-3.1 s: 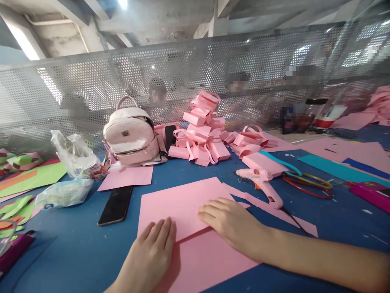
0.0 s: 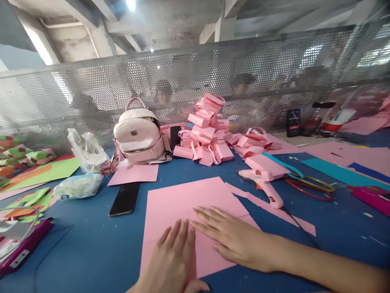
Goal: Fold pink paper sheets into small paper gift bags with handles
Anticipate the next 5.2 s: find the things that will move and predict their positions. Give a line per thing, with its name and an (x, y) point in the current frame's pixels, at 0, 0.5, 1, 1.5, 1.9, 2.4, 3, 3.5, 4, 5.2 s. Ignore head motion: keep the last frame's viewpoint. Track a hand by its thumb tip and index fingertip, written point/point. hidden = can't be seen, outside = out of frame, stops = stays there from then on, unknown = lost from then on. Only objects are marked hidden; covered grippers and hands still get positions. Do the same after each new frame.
pink paper sheet: (190, 212) (186, 208) (190, 201) (189, 193) (190, 197) (192, 199) (194, 226) (196, 221) (193, 209) (189, 202)
left hand: (202, 283)/(195, 228) (178, 264)/(176, 221) (170, 220)/(180, 222) (171, 201)/(169, 206) (172, 207)/(179, 193) (178, 226)/(182, 198) (179, 286)/(188, 231) (167, 254)/(191, 235) (167, 235)/(189, 225) unknown
right hand: (212, 247)/(191, 224) (224, 244)/(211, 212) (216, 214)/(211, 215) (209, 193)/(210, 198) (207, 195)/(197, 192) (207, 225)/(198, 195) (218, 231)/(207, 202) (236, 270)/(210, 226) (231, 230)/(214, 230) (215, 198)/(216, 200)

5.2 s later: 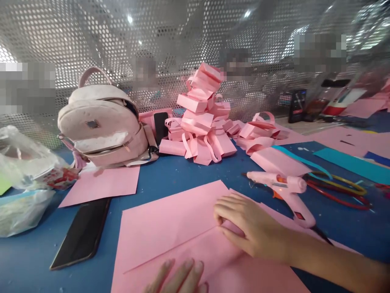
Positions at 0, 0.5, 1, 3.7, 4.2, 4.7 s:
pink paper sheet: (183, 234) (178, 238) (176, 243) (181, 234) stops
right hand: (221, 225)/(225, 230) (219, 220)/(226, 229) (217, 222)/(224, 230) (220, 218)/(224, 225) (215, 218)/(222, 225) (215, 218)/(223, 225)

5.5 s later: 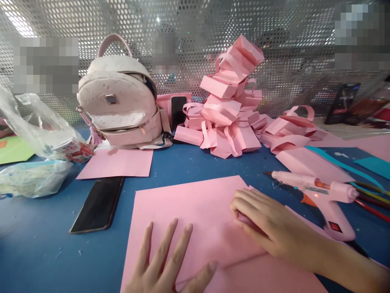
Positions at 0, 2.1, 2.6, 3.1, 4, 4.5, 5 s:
pink paper sheet: (196, 228) (195, 223) (195, 231) (197, 234) (209, 236) (217, 243) (228, 247)
right hand: (240, 217)/(246, 225) (241, 283)/(213, 222) outside/(211, 227) outside/(210, 229) outside/(214, 233) (271, 228)/(222, 218) (270, 214)/(227, 227)

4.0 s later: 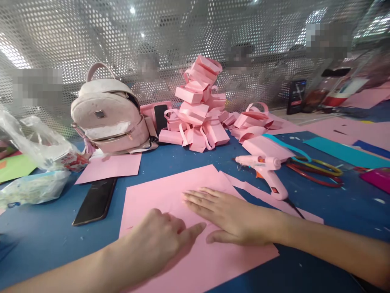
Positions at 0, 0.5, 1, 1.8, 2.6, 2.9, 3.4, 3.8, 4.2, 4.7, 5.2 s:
pink paper sheet: (180, 206) (183, 207) (186, 205) (181, 210) (177, 211) (177, 213) (180, 216) (180, 212) (180, 206) (181, 208) (180, 204)
left hand: (175, 237)/(202, 223) (206, 224)/(228, 213) unknown
right hand: (204, 243)/(184, 204) (209, 186)/(188, 191) (210, 178)/(189, 194) (210, 185)/(188, 196) (204, 213)/(186, 198) (206, 218)/(186, 199) (211, 184)/(191, 175) (210, 199)/(205, 199) (212, 213)/(192, 213) (216, 253)/(187, 227) (214, 249)/(186, 228)

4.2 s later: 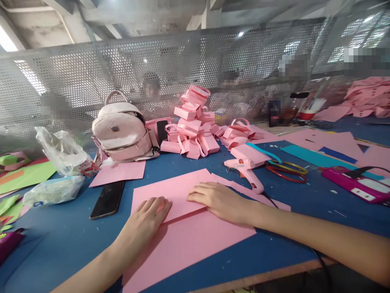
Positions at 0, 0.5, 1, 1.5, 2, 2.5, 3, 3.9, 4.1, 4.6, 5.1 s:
pink paper sheet: (179, 198) (180, 198) (179, 195) (176, 198) (178, 201) (180, 203) (170, 199) (170, 196) (172, 194) (175, 200) (177, 198)
left hand: (155, 218)/(171, 204) (173, 247)/(186, 215) (173, 244)/(188, 217) (173, 247)/(185, 217) (174, 245)/(189, 220) (202, 265)/(205, 217) (195, 243)/(204, 224) (198, 269)/(201, 219) (201, 276)/(204, 218) (202, 282)/(207, 225) (183, 251)/(199, 217)
right hand: (203, 202)/(189, 203) (206, 228)/(184, 210) (205, 227)/(183, 211) (232, 241)/(210, 198) (247, 252)/(230, 198) (234, 258)/(213, 207) (188, 217)/(173, 202) (142, 233)/(133, 215) (163, 228)/(153, 210) (222, 209)/(218, 191) (218, 224)/(207, 189)

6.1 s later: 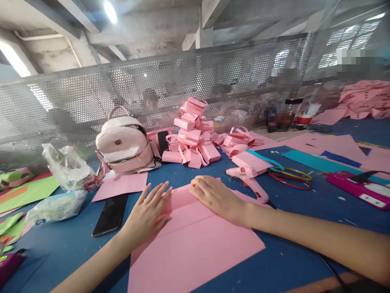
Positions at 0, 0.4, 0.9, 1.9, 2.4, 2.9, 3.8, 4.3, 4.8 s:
pink paper sheet: (182, 204) (184, 206) (181, 204) (182, 230) (193, 234) (188, 214) (183, 195) (185, 195) (187, 215)
left hand: (169, 213)/(174, 190) (172, 207)/(178, 196) (166, 184)/(165, 192) (143, 214)/(147, 194) (157, 229)/(168, 235) (158, 232)/(160, 234) (151, 210)/(155, 197) (155, 207)/(158, 192) (161, 223)/(156, 206)
right hand: (202, 192)/(191, 193) (195, 219)/(194, 203) (195, 214)/(197, 224) (206, 216)/(205, 224) (213, 231)/(215, 238) (225, 220)/(239, 225) (214, 202)/(221, 206) (214, 198)/(228, 200) (218, 214)/(215, 210)

